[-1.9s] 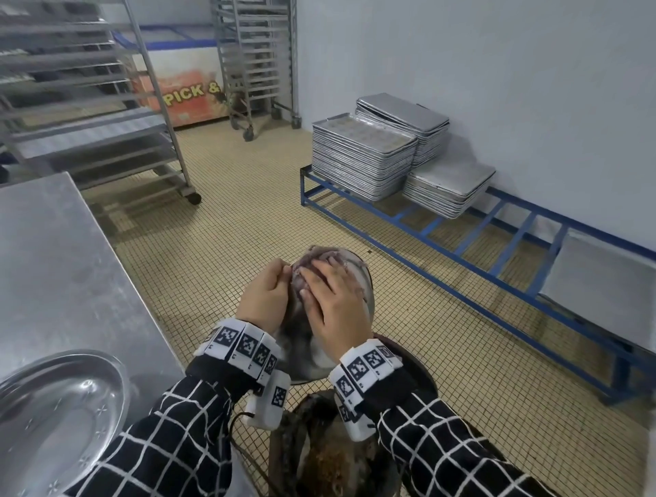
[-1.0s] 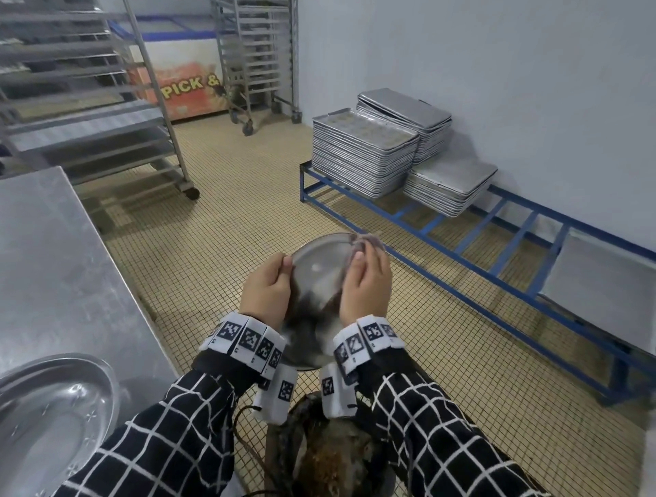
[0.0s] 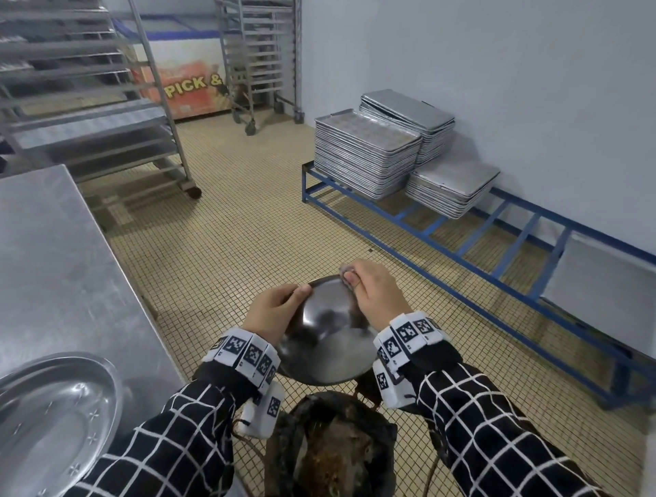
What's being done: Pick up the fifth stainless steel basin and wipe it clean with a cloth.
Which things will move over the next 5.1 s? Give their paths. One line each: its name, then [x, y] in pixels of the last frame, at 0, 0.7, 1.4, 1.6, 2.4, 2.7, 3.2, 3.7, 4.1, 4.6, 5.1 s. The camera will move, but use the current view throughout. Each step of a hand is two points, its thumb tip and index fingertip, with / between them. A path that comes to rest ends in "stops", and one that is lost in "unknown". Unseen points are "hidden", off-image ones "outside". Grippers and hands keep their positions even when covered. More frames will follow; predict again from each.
shallow steel basin with round sticker: [328, 330] [326, 323] [328, 318] [333, 318] [332, 351] [337, 340] [334, 318] [338, 317] [339, 322] [344, 330] [334, 325]
gray-purple cloth: [347, 273] [372, 267] [373, 269] [397, 301] [344, 288] [338, 279] [384, 298] [370, 262] [408, 307] [379, 269] [345, 269]
left hand: [308, 284]/[312, 303] [295, 267]/[305, 283] [296, 268]/[307, 283] [280, 267]/[293, 274] [313, 295]/[322, 310] [302, 286]/[310, 290] [293, 269]/[307, 279] [308, 267]/[320, 280] [288, 269]/[300, 277] [309, 287]/[318, 301] [300, 273]/[309, 287]
right hand: [348, 274]/[344, 275] [380, 280]/[376, 276] [376, 271]/[378, 268] [403, 299]/[389, 305] [350, 285]/[350, 285] [327, 307]/[326, 283] [395, 291]/[388, 295] [359, 274]/[369, 259] [414, 298]/[403, 301] [380, 269]/[383, 277] [338, 292]/[341, 269]

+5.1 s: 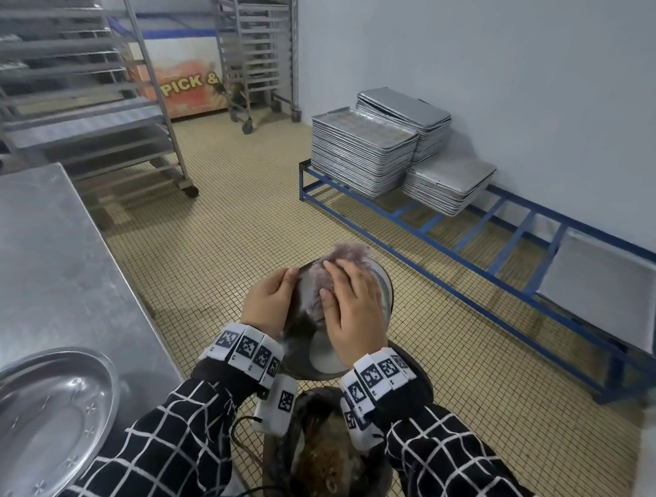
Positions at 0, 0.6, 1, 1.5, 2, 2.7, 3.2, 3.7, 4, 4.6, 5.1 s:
shallow steel basin with round sticker: [328, 318] [330, 306] [333, 299] [344, 330] [331, 307] [334, 277] [324, 279] [332, 275] [358, 280] [342, 262] [342, 260]
gray-purple cloth: [338, 262] [355, 253] [399, 298] [384, 274] [381, 289] [392, 326] [396, 327] [378, 278] [355, 263] [354, 315] [344, 293]
left hand: [294, 267]/[304, 280] [296, 260]/[308, 273] [268, 258]/[288, 269] [305, 282]/[312, 283] [283, 275]/[296, 286] [290, 283]/[266, 253] [278, 302]/[274, 279] [297, 294]/[288, 266] [319, 291]/[302, 266] [305, 275]/[289, 247] [303, 273]/[290, 246]
right hand: [332, 286]/[335, 263] [331, 272]/[342, 248] [403, 289]/[394, 290] [383, 269]/[376, 270] [387, 285]/[387, 274] [381, 311]/[378, 303] [401, 293]/[392, 291] [381, 279]/[389, 256] [355, 268]/[359, 243] [359, 306]/[348, 291] [350, 293]/[347, 276]

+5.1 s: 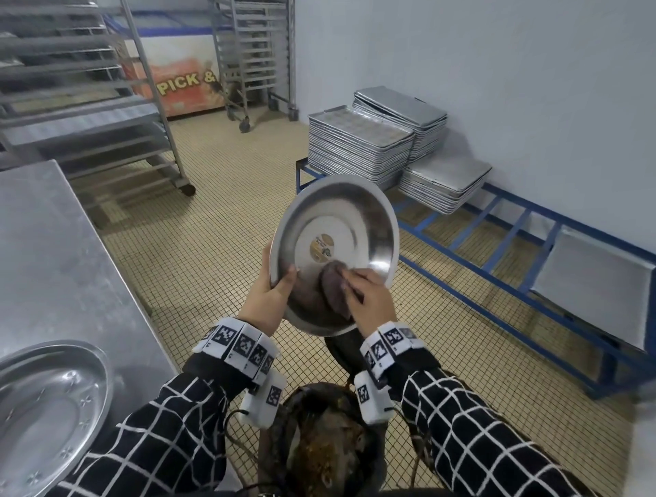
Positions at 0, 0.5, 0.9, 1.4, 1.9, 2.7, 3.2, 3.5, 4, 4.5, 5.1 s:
shallow steel basin with round sticker: [334, 254] [322, 243] [315, 246] [318, 253] [323, 281] [291, 243] [311, 226] [308, 233] [315, 230] [310, 243] [312, 224]
gray-purple cloth: [336, 287] [307, 312] [333, 301] [363, 281] [394, 278] [354, 303] [297, 279] [344, 263] [305, 269] [382, 227] [382, 264]
left hand: [295, 266]/[283, 241] [282, 263]/[262, 242] [273, 260]/[252, 240] [271, 255]/[267, 239] [274, 269]/[271, 252] [262, 278]/[257, 261] [266, 234]/[268, 226] [263, 236]/[267, 228] [268, 241]/[271, 231] [262, 249]/[268, 254] [287, 270]/[266, 244]
right hand: [343, 287]/[339, 270] [301, 316]/[292, 289] [320, 311]/[315, 291] [354, 289]/[364, 262] [378, 275]/[388, 277] [350, 282]/[347, 293] [286, 301]/[284, 279] [335, 284]/[334, 265] [294, 290]/[289, 265] [364, 253]/[391, 222] [364, 263]/[374, 259]

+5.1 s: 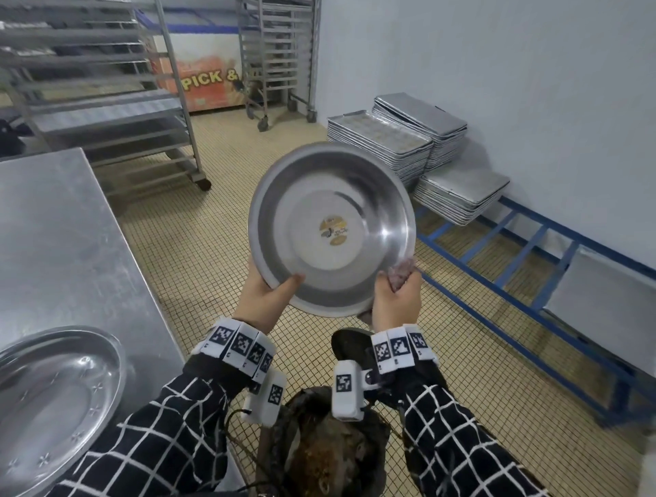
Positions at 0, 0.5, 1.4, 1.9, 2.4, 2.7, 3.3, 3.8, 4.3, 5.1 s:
shallow steel basin with round sticker: [332, 229] [305, 221] [318, 247] [315, 255] [326, 293] [325, 240] [303, 260] [312, 276] [308, 270] [321, 296]
gray-purple cloth: [400, 274] [372, 272] [331, 286] [376, 270] [401, 277] [389, 285] [358, 281] [315, 311] [333, 290] [389, 268]
left hand: [305, 273]/[285, 246] [281, 256]/[271, 231] [270, 245]/[276, 240] [261, 251]/[269, 257] [276, 274]/[277, 277] [312, 284]/[297, 263] [260, 275]/[266, 272] [263, 266]/[270, 272] [259, 265]/[268, 271] [270, 283]/[276, 290]
right hand: [382, 271]/[392, 267] [362, 269]/[365, 266] [323, 304]/[321, 285] [365, 292]/[378, 262] [385, 281]/[390, 282] [372, 279]/[378, 275] [343, 283]/[347, 288] [319, 332]/[316, 304] [327, 311]/[330, 285] [378, 277]/[385, 281]

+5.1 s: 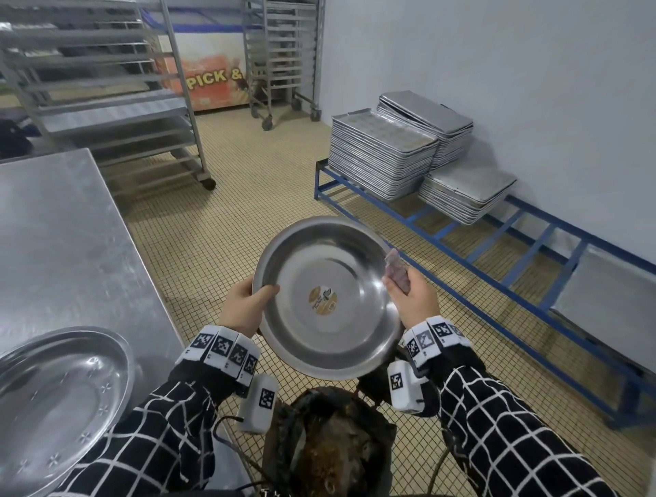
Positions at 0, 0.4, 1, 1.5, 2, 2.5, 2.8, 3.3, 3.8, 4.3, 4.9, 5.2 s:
shallow steel basin with round sticker: [328, 297] [331, 235] [308, 263] [320, 280] [322, 269] [339, 262] [337, 288] [341, 239] [324, 255] [340, 236] [326, 218] [334, 219]
gray-purple cloth: [397, 270] [399, 268] [323, 288] [359, 274] [398, 257] [412, 262] [411, 277] [411, 260] [402, 255] [414, 248] [398, 244] [399, 249]
left hand: [277, 285]/[283, 291] [304, 286]/[287, 262] [265, 263]/[272, 262] [272, 269]/[281, 271] [269, 264]/[275, 263] [296, 270]/[300, 264] [279, 262]/[303, 276] [306, 262]/[302, 255] [273, 257]/[290, 261] [298, 248]/[299, 248] [293, 244]/[309, 250] [310, 249]/[306, 246]
right hand: [386, 279]/[392, 282] [385, 269]/[389, 276] [315, 303]/[318, 283] [358, 292]/[362, 260] [393, 264]/[394, 268] [401, 268]/[402, 270] [402, 283]/[404, 281] [400, 264]/[405, 262] [389, 261]/[396, 262] [397, 254]/[404, 249] [384, 245]/[390, 248] [385, 255]/[393, 249]

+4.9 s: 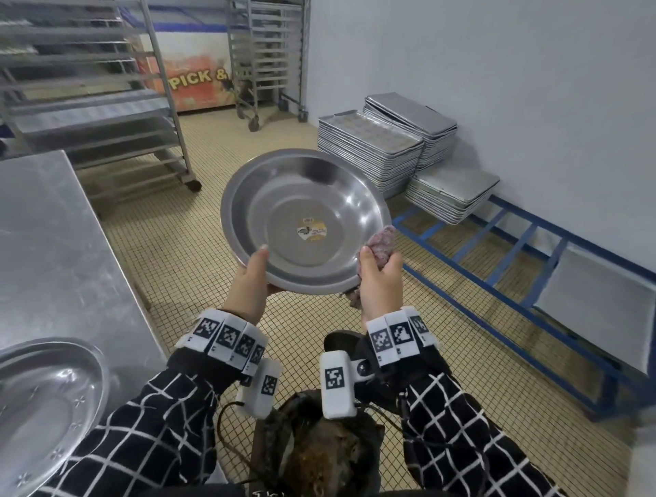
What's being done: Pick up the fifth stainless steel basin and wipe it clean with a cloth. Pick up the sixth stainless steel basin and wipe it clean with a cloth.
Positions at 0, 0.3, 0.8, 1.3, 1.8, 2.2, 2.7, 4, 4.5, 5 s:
shallow steel basin with round sticker: [306, 221] [315, 222] [304, 256] [285, 226] [163, 295] outside outside outside stops
gray-purple cloth: [379, 247] [381, 252] [387, 240] [356, 260] [257, 272] [104, 278] outside outside outside outside
left hand: [273, 248]/[290, 254] [291, 253]/[287, 250] [242, 246]/[261, 253] [269, 268]/[278, 273] [50, 325]/[49, 318] outside outside outside outside outside
right hand: [365, 248]/[372, 251] [367, 258]/[376, 252] [375, 246]/[377, 247] [338, 266]/[348, 262] [239, 289]/[240, 282] [78, 294]/[98, 293] outside outside outside outside

